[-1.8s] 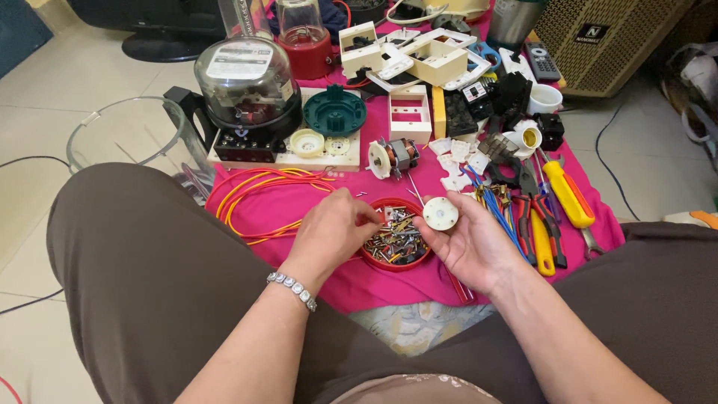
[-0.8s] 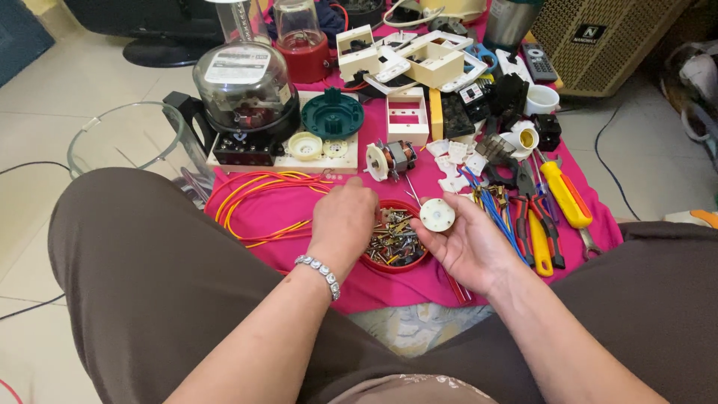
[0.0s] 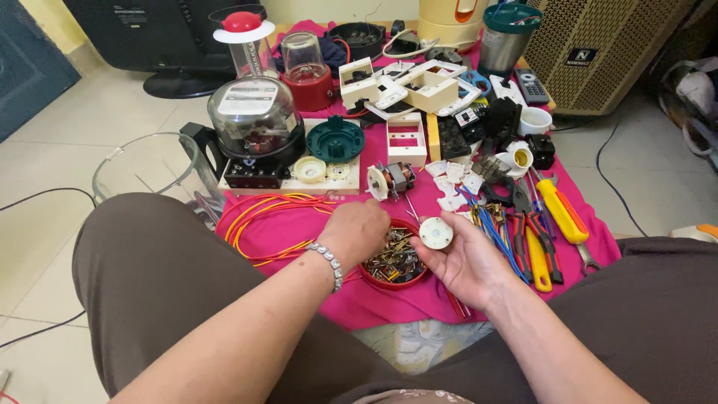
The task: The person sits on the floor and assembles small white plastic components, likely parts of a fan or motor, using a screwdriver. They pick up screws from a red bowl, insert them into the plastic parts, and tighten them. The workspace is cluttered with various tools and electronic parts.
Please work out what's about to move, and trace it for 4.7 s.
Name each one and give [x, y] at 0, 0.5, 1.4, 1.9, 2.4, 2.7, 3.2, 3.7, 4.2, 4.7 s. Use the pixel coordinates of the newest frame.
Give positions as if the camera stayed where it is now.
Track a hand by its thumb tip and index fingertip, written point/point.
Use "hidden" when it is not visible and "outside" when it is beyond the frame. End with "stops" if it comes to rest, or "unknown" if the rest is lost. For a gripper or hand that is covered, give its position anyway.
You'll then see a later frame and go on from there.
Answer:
white round plastic disc: [435, 232] [436, 233] [423, 231] [363, 221] [319, 216] [313, 191] [298, 149] [302, 162] [311, 163] [304, 158]
small cream plastic gears: hidden hidden [353, 240] [355, 246] [316, 239] [312, 219] hidden hidden hidden hidden
left hand: [375, 231]/[372, 228] [351, 214]/[350, 216] [336, 210]/[365, 209] [339, 206]/[363, 207] [299, 206]/[312, 206] [294, 180]/[308, 185] [286, 145]/[287, 153] [290, 157]/[290, 166] [303, 161]/[298, 164] [313, 162]/[290, 158]
right hand: [446, 211]/[426, 217] [447, 212]/[426, 218] [439, 208]/[419, 215] [362, 217]/[360, 201] [353, 202]/[349, 196] [325, 198]/[329, 188] [333, 183]/[332, 178] [319, 180]/[314, 172] [327, 179]/[327, 162] [324, 183]/[320, 163]

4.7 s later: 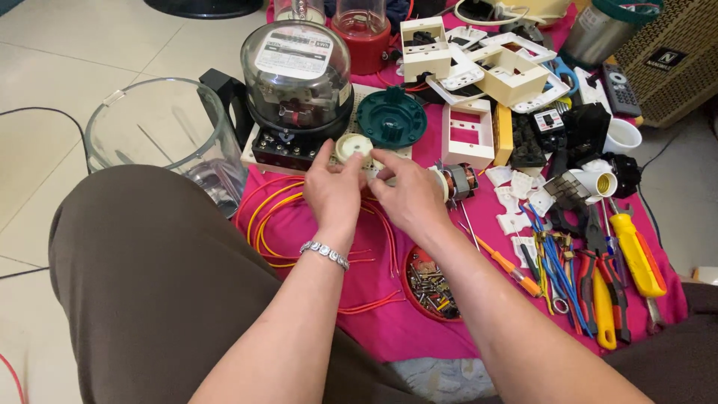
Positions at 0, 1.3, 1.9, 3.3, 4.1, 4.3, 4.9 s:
small cream plastic gears: hidden hidden [416, 147] [440, 151] [398, 164] [397, 160] [387, 162]
left hand: [365, 156]/[335, 143] [340, 132]/[370, 124] [330, 147]/[341, 140] [390, 164]/[388, 159] [365, 156]/[366, 145] [366, 162]/[368, 150] [363, 166]/[370, 160]
right hand: [375, 185]/[371, 157] [376, 168]/[359, 168] [449, 124]/[419, 122] [482, 122]/[449, 124] [438, 117]/[411, 137] [436, 119]/[413, 134] [422, 118]/[411, 138]

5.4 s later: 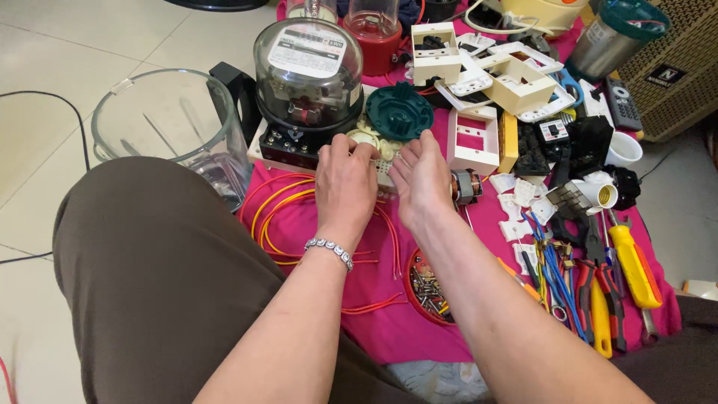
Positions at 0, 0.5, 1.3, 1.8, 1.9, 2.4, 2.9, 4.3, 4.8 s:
small electric motor with white mount: [463, 186] [463, 186] [520, 224] [587, 377] [546, 369] [373, 272] [363, 265] [360, 259] [377, 260]
left hand: [369, 166]/[376, 159] [375, 168]/[381, 159] [403, 196]/[413, 186] [406, 181]/[430, 220] [394, 198]/[411, 229] [317, 186]/[336, 205] [324, 187]/[337, 205] stops
right hand: [429, 125]/[416, 141] [439, 126]/[435, 120] [473, 186]/[470, 178] [436, 242]/[428, 225] [433, 242]/[426, 224] [447, 231]/[438, 225] [427, 227]/[409, 219] [416, 218]/[414, 208] [478, 247]/[481, 209]

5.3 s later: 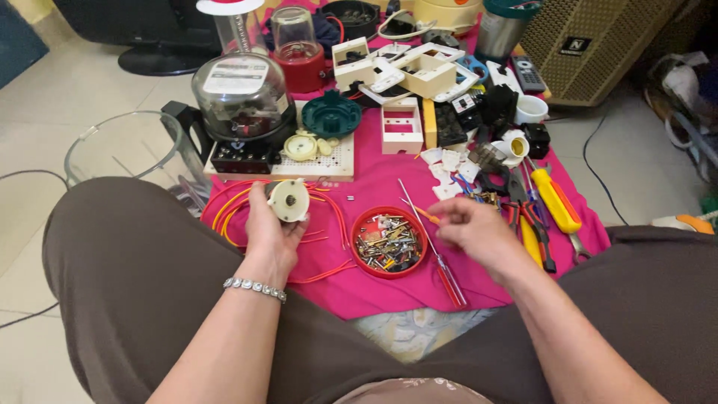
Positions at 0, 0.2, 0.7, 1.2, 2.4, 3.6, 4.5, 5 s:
small electric motor with white mount: [287, 200] [287, 198] [304, 189] [322, 194] [322, 197] [331, 199] [330, 198] [331, 193]
long red-handled screwdriver: [439, 258] [439, 258] [439, 258] [435, 251] [399, 242] [417, 270] [408, 265] [417, 271]
left hand: [257, 177]/[275, 193] [256, 175]/[277, 190] [275, 163]/[298, 179] [302, 167]/[312, 181] [310, 172]/[301, 177] [316, 173]/[333, 174] [320, 175]/[313, 171] [341, 176]/[318, 158]
right hand: [437, 239]/[430, 210] [408, 236]/[421, 229] [422, 249]/[412, 224] [440, 268]/[433, 245] [412, 256]/[400, 244] [425, 264]/[400, 254] [433, 259]/[415, 276] [430, 267]/[399, 265]

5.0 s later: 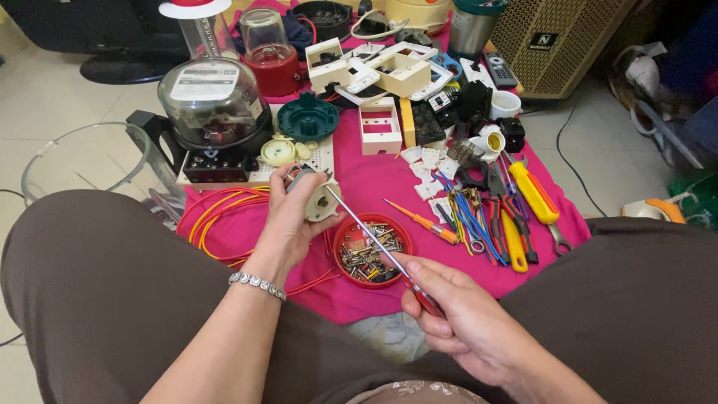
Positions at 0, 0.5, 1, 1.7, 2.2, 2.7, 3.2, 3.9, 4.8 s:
small electric motor with white mount: [313, 194] [318, 196] [319, 197] [330, 204] stops
long red-handled screwdriver: [401, 269] [401, 266] [415, 272] [435, 267] [424, 262] [417, 259] stops
left hand: [321, 177]/[298, 159] [325, 180]/[304, 163] [328, 183]/[306, 168] [338, 193]/[326, 176] [335, 190]/[325, 183] [337, 191]/[329, 187] [352, 190]/[330, 185] [346, 186]/[326, 187] [342, 184]/[324, 186]
right hand: [415, 264]/[383, 264] [413, 276]/[393, 259] [429, 278]/[401, 275] [439, 282]/[429, 279] [430, 274]/[423, 266] [426, 265]/[416, 266] [421, 266]/[416, 260] stops

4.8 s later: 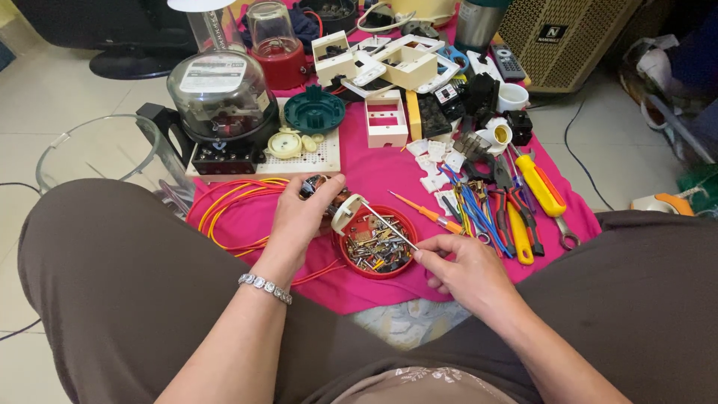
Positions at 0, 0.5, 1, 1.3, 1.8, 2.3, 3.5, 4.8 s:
small electric motor with white mount: [331, 201] [331, 201] [329, 201] [329, 200] [330, 201] [333, 197] [312, 193] [312, 186]
long red-handled screwdriver: [417, 249] [418, 250] [415, 241] [414, 239] [418, 242] [421, 234] [420, 247] [411, 236]
left hand: [347, 178]/[328, 180] [347, 178]/[328, 179] [348, 179]/[329, 181] [353, 179]/[333, 180] [352, 181]/[330, 181] [354, 187]/[329, 171] [316, 165]/[301, 171] [290, 160]/[300, 184]
right hand: [423, 259]/[418, 255] [423, 262]/[415, 250] [422, 253]/[414, 245] [421, 246]/[411, 244] [423, 255]/[416, 245] [425, 247]/[418, 239] [430, 253]/[422, 254] [417, 242]/[411, 243]

